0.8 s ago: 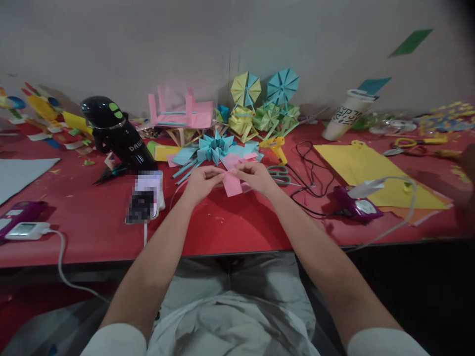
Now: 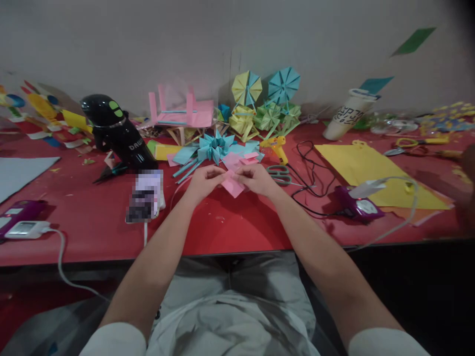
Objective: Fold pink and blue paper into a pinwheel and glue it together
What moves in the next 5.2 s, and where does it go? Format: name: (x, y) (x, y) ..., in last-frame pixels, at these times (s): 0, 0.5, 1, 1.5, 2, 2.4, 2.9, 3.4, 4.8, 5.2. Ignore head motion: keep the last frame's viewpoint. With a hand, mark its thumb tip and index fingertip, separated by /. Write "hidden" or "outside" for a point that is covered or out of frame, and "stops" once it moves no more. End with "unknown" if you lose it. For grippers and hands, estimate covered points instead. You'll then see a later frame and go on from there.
pink folded paper sheet: (233, 185) (227, 184) (225, 178) (223, 177) (226, 174) (225, 178) (230, 178) (231, 181) (227, 186) (228, 186)
left hand: (230, 176)/(226, 176) (224, 173)/(223, 177) (219, 170)/(220, 167) (222, 162)/(220, 167) (224, 178)/(218, 158) (223, 172)/(222, 167) (222, 173)/(215, 165) (222, 178)/(222, 170) (227, 175)/(229, 174) (225, 173)/(225, 174)
right hand: (230, 177)/(235, 182) (227, 179)/(231, 185) (237, 175)/(227, 170) (230, 175)/(226, 173) (235, 170)/(237, 174) (233, 177)/(230, 168) (232, 169)/(240, 171) (234, 168)/(242, 170) (228, 173)/(232, 178) (230, 174)/(234, 179)

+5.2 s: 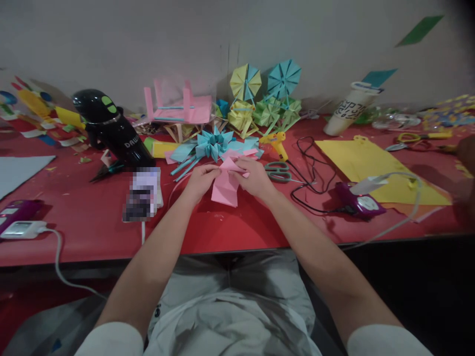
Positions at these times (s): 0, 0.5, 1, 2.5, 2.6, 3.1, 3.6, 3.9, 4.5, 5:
pink folded paper sheet: (226, 183) (230, 182) (228, 180) (231, 172) stops
left hand: (224, 171)/(224, 172) (224, 162)/(225, 169) (220, 160)/(220, 172) (229, 172)/(228, 167) (228, 172)/(228, 170) (229, 174)/(227, 177) (229, 176)/(228, 175) (229, 174)/(228, 176) (228, 183)/(231, 172) (227, 176)/(227, 175)
right hand: (229, 172)/(232, 176) (234, 172)/(232, 177) (229, 174)/(230, 175) (232, 167)/(229, 167) (231, 168)/(229, 169) (227, 171)/(231, 175) (227, 172)/(231, 175) (228, 172)/(230, 174) (230, 171)/(230, 172) (226, 172)/(227, 175)

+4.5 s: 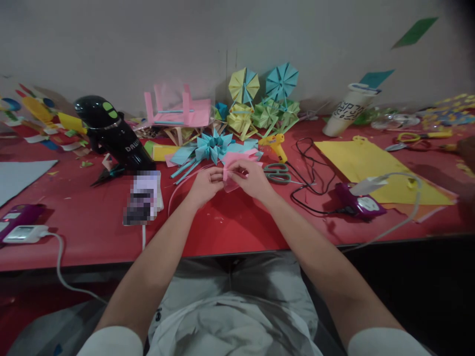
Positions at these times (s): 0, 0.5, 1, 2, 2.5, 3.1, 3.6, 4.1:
pink folded paper sheet: (232, 174) (230, 176) (227, 176) (220, 163) stops
left hand: (228, 186)/(230, 174) (227, 178)/(227, 177) (225, 172)/(219, 175) (212, 162)/(207, 165) (213, 165)/(209, 166) (212, 163)/(208, 163) (211, 162)/(207, 163) (224, 168)/(216, 160)
right hand: (230, 173)/(230, 174) (226, 174)/(226, 177) (227, 176)/(220, 174) (237, 155)/(236, 156) (225, 169)/(230, 175) (230, 167)/(233, 167) (232, 164)/(232, 166) (233, 165)/(233, 171)

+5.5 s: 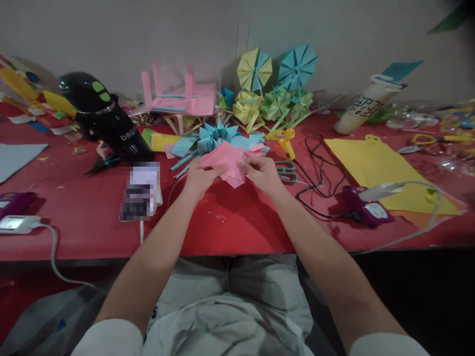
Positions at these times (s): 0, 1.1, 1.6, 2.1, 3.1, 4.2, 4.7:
pink folded paper sheet: (228, 163) (238, 168) (239, 173) (235, 177) (238, 179) stops
left hand: (233, 166)/(225, 161) (236, 172)/(236, 164) (236, 166)/(232, 165) (235, 155)/(234, 163) (244, 175)/(245, 167) (239, 177)/(242, 171) (240, 179)/(244, 171)
right hand: (236, 162)/(242, 176) (248, 156)/(246, 157) (243, 168)/(244, 163) (249, 179)/(236, 172) (243, 166)/(248, 170) (241, 168)/(247, 174) (241, 168)/(247, 175)

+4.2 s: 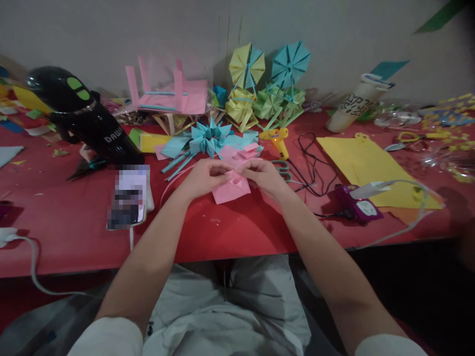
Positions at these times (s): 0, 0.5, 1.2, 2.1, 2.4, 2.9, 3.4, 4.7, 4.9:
left hand: (233, 180)/(236, 172) (234, 181)/(237, 173) (233, 178)/(236, 174) (230, 170)/(227, 164) (229, 170)/(227, 164) (229, 170)/(228, 165) (232, 172)/(230, 166) stops
right hand: (235, 170)/(241, 175) (235, 171)/(240, 176) (236, 171)/(238, 175) (231, 175)/(227, 170) (232, 172)/(231, 173) (230, 174)/(231, 172) (236, 168)/(233, 172) (234, 170)/(235, 172) (234, 169)/(239, 171)

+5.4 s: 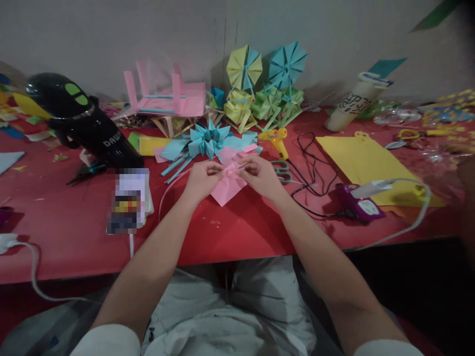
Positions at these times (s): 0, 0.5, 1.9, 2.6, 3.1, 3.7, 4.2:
left hand: (227, 173)/(228, 172) (225, 169)/(224, 166) (221, 168)/(220, 165) (227, 172)/(228, 167) (233, 170)/(228, 170) (229, 172)/(226, 171) (228, 175)/(231, 173)
right hand: (234, 171)/(238, 165) (235, 170)/(235, 167) (242, 163)/(239, 163) (237, 163)/(245, 177) (235, 163)/(247, 178) (235, 166)/(242, 180) (232, 171)/(236, 174)

